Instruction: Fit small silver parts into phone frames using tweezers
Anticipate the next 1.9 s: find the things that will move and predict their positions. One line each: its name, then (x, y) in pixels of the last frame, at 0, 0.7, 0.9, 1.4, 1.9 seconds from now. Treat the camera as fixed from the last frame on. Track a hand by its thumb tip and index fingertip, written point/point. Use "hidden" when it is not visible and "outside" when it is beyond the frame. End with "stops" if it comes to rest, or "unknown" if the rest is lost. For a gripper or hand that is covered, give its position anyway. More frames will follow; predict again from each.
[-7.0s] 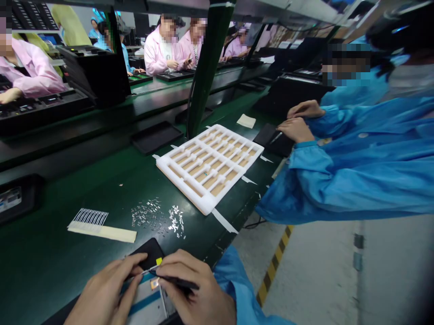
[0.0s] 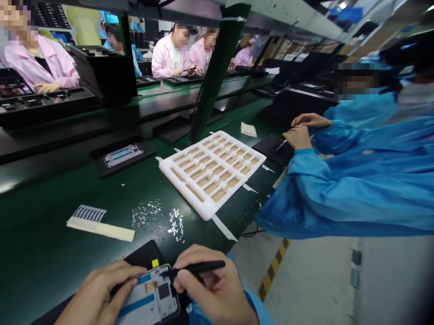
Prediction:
black tweezers: (197, 268) (169, 270) (170, 269) (174, 275) (172, 288)
right hand: (179, 268)/(175, 268) (157, 273)/(153, 275) (157, 272)/(154, 275) (160, 276)/(154, 275) (157, 285)/(147, 280)

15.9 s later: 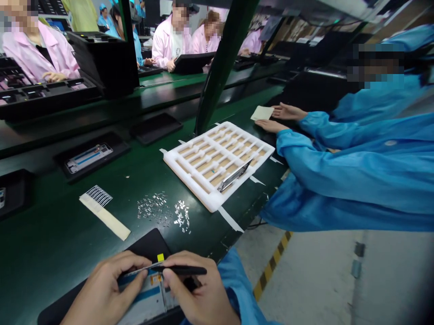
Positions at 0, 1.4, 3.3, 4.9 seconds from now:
black tweezers: (180, 269) (174, 286) (171, 287) (208, 240)
silver phone frame with blue strips: (144, 298) (141, 293) (152, 284) hidden
left hand: (148, 268)/(153, 270) (138, 279)/(141, 264) (130, 294)/(136, 276) unknown
right hand: (166, 270)/(160, 269) (161, 279)/(150, 276) (167, 262)/(160, 264) (220, 235)/(196, 238)

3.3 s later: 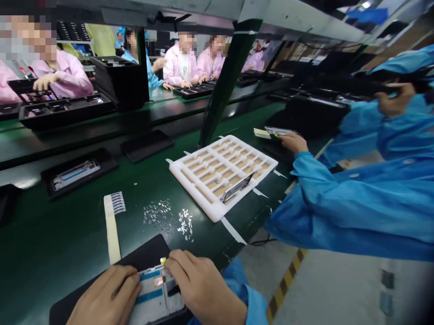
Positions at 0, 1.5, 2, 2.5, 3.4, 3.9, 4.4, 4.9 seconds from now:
black tweezers: (174, 290) (211, 248) (216, 243) (221, 237) (198, 228) (193, 225) (195, 263) (176, 263)
silver phone frame with blue strips: (153, 294) hidden hidden (122, 152) stops
silver phone frame with blue strips: (237, 187) (237, 187) (237, 187) (241, 180) hidden hidden (152, 290) (150, 295)
right hand: (171, 266)/(164, 267) (222, 243)/(199, 245) unknown

